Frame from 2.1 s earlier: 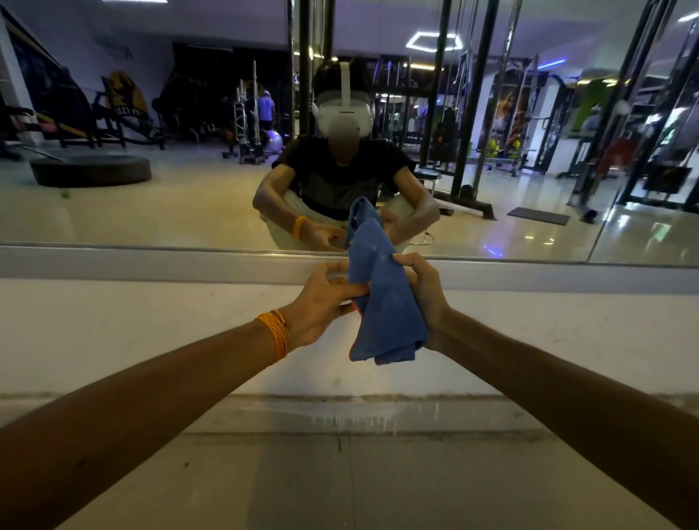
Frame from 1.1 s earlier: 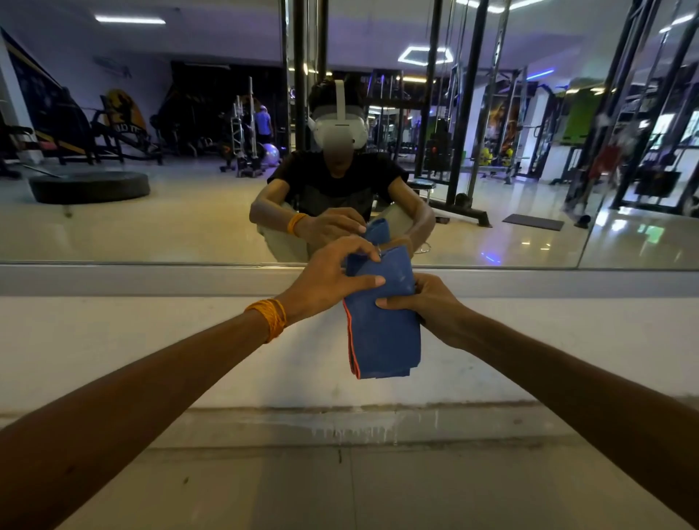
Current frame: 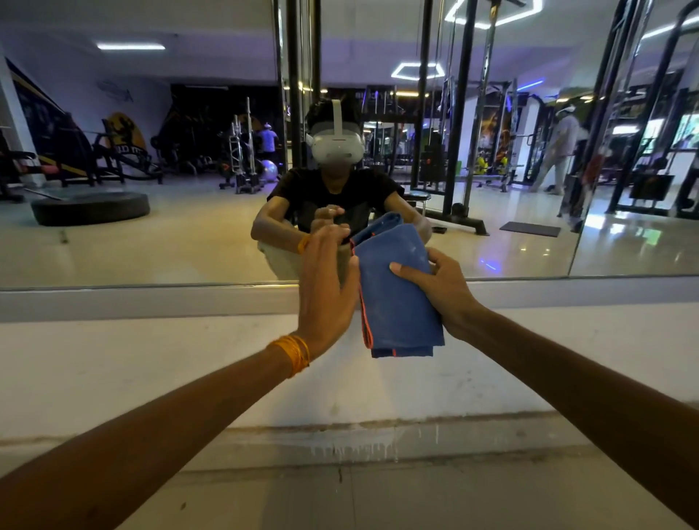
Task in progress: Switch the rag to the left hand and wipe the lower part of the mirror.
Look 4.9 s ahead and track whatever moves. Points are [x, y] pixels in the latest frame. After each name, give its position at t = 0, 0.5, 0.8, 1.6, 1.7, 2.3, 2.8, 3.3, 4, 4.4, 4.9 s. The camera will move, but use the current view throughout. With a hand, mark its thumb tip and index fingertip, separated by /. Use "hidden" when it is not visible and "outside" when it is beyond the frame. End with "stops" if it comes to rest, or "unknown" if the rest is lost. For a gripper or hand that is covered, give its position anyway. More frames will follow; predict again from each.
blue rag with orange trim: [398, 291] [344, 251] [337, 229] [321, 174] [334, 164] [427, 205] [438, 222] [429, 239] [387, 140] [309, 12] outside
right hand: [394, 264]/[402, 256] [364, 229]/[344, 225] [380, 186]/[365, 175] [438, 162]/[454, 133] [458, 153]/[475, 124] [506, 164]/[531, 118] [507, 181]/[530, 136] [515, 172]/[526, 136] [499, 165]/[520, 126] [480, 102]/[494, 58] [470, 71]/[482, 24]

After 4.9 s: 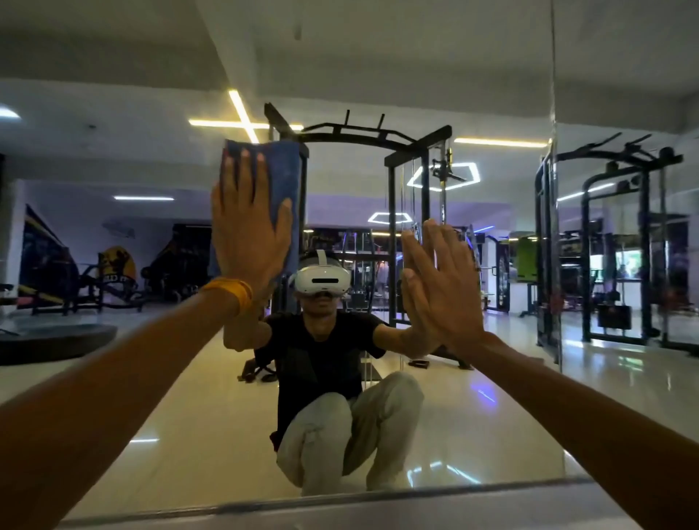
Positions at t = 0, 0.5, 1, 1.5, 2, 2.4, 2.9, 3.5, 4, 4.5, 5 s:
blue rag with orange trim: [258, 210] [317, 226] [380, 223] [431, 301] [454, 322] [375, 294] [286, 280] [218, 169] [219, 150] [302, 222] [382, 278]
left hand: [287, 198]/[252, 156] [348, 216]/[314, 171] [409, 224]/[398, 178] [456, 306]/[460, 259] [478, 328]/[480, 287] [396, 293]/[375, 247] [311, 272]/[296, 226] [237, 149]/[206, 109] [243, 127]/[203, 96] [324, 208]/[291, 174] [404, 266]/[381, 229]
right hand: [409, 267]/[415, 229] [468, 239]/[471, 207] [516, 234]/[519, 203] [522, 248]/[523, 212] [531, 261]/[527, 226] [477, 289]/[475, 250] [384, 279]/[377, 246] [389, 246]/[384, 209] [397, 224]/[394, 187] [484, 274]/[485, 234] [548, 313]/[540, 274]

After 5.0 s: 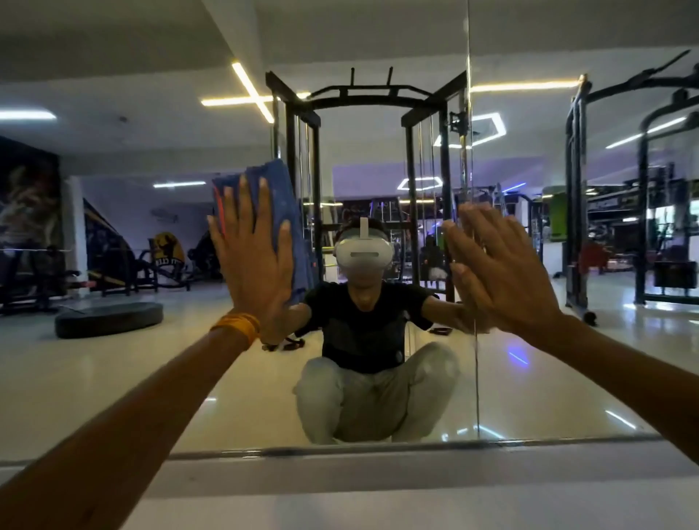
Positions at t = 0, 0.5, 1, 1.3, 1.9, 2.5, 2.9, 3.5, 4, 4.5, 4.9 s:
blue rag with orange trim: [262, 235] [349, 217] [387, 229] [436, 322] [430, 278] [329, 337] [238, 343] [295, 388] [286, 389] [311, 361] [359, 363]
left hand: [284, 220]/[257, 181] [373, 204]/[350, 166] [413, 218]/[397, 176] [458, 324]/[469, 282] [451, 279]/[448, 234] [355, 329]/[324, 294] [252, 326]/[209, 310] [325, 386]/[304, 341] [318, 389]/[295, 344] [340, 358]/[318, 316] [386, 354]/[361, 311]
right hand: [458, 264]/[455, 220] [522, 286]/[518, 243] [527, 292]/[524, 248] [550, 299]/[549, 252] [549, 298]/[550, 252] [491, 331]/[507, 290] [469, 358]/[477, 317] [403, 359]/[411, 319] [408, 367]/[415, 324] [460, 367]/[463, 323] [544, 359]/[546, 312]

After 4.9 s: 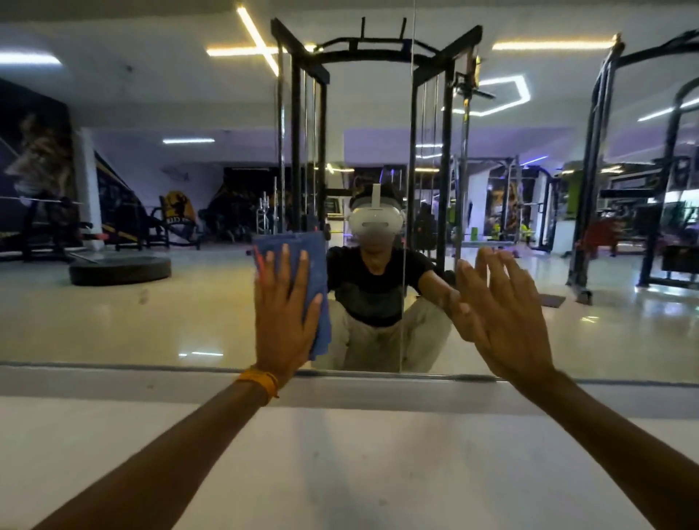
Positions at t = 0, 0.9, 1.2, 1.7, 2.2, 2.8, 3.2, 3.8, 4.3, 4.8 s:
blue rag with orange trim: [293, 295] [409, 304] [317, 215] [342, 210] [352, 140] [412, 156] [412, 151] [459, 264] [488, 289] [494, 322]
left hand: [319, 290]/[298, 249] [436, 302]/[418, 261] [327, 198]/[287, 179] [367, 198]/[343, 160] [382, 124]/[349, 88] [435, 169]/[448, 122] [435, 154]/[432, 103] [477, 279]/[489, 239] [512, 306]/[531, 269] [516, 343]/[535, 312]
right hand: [462, 302]/[472, 261] [531, 304]/[537, 269] [520, 305]/[531, 270] [483, 255]/[491, 218] [496, 177]/[497, 141] [507, 145]/[503, 107] [530, 177]/[536, 134] [564, 235]/[573, 194] [590, 278]/[599, 242] [587, 288]/[601, 251]

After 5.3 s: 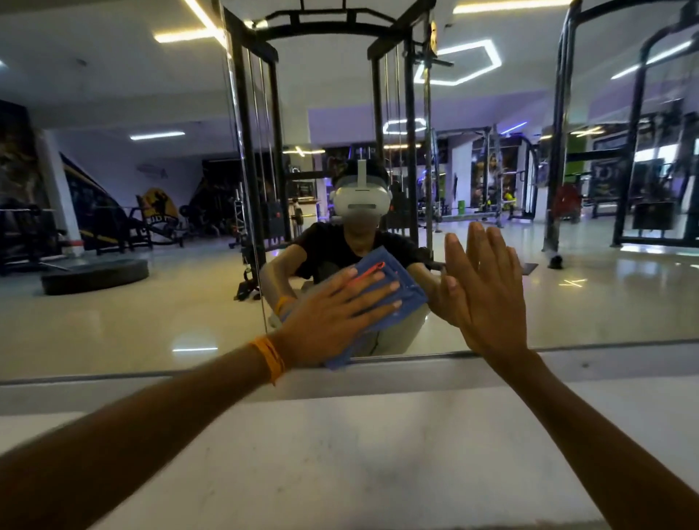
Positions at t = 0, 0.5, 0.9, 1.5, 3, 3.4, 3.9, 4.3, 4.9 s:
blue rag with orange trim: [355, 305] [330, 279] [318, 282] [288, 295] [297, 290] [345, 287] [365, 275] [282, 270] [332, 232]
left hand: [373, 323]/[398, 291] [345, 293]/[365, 259] [333, 294]/[351, 262] [314, 308]/[320, 268] [320, 272]/[274, 255] [338, 269]/[282, 269] [396, 275]/[359, 243] [269, 243]/[207, 232] [361, 235]/[349, 188]
right hand: [451, 272]/[463, 233] [443, 275]/[463, 235] [439, 276]/[456, 235] [394, 292]/[397, 251] [429, 281]/[424, 244] [448, 288]/[441, 251] [455, 283]/[448, 247] [460, 280]/[458, 245] [468, 256]/[470, 216]

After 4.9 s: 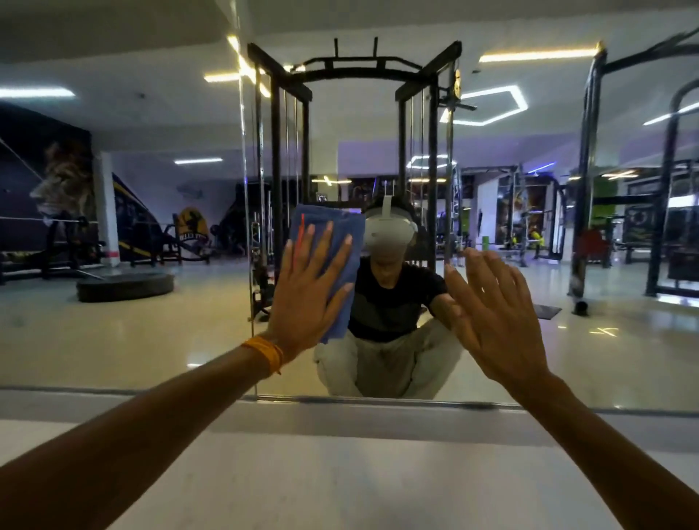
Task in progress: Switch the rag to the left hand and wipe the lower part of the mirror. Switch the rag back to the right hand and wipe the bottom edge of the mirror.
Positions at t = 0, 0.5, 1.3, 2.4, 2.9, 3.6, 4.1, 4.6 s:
blue rag with orange trim: [321, 272] [335, 235] [335, 102] [465, 238] [433, 305] [375, 275] [379, 320] [485, 356]
left hand: [348, 277]/[340, 233] [358, 251]/[369, 206] [364, 91]/[342, 49] [495, 247]/[488, 200] [461, 317]/[465, 275] [396, 281]/[391, 240] [402, 320]/[379, 283] [523, 355]/[483, 313]
right hand: [453, 304]/[456, 265] [441, 194]/[440, 153] [520, 201]/[515, 168] [583, 274]/[577, 237] [557, 308]/[556, 272] [524, 332]/[525, 293] [516, 336]/[512, 302] [510, 336]/[489, 334]

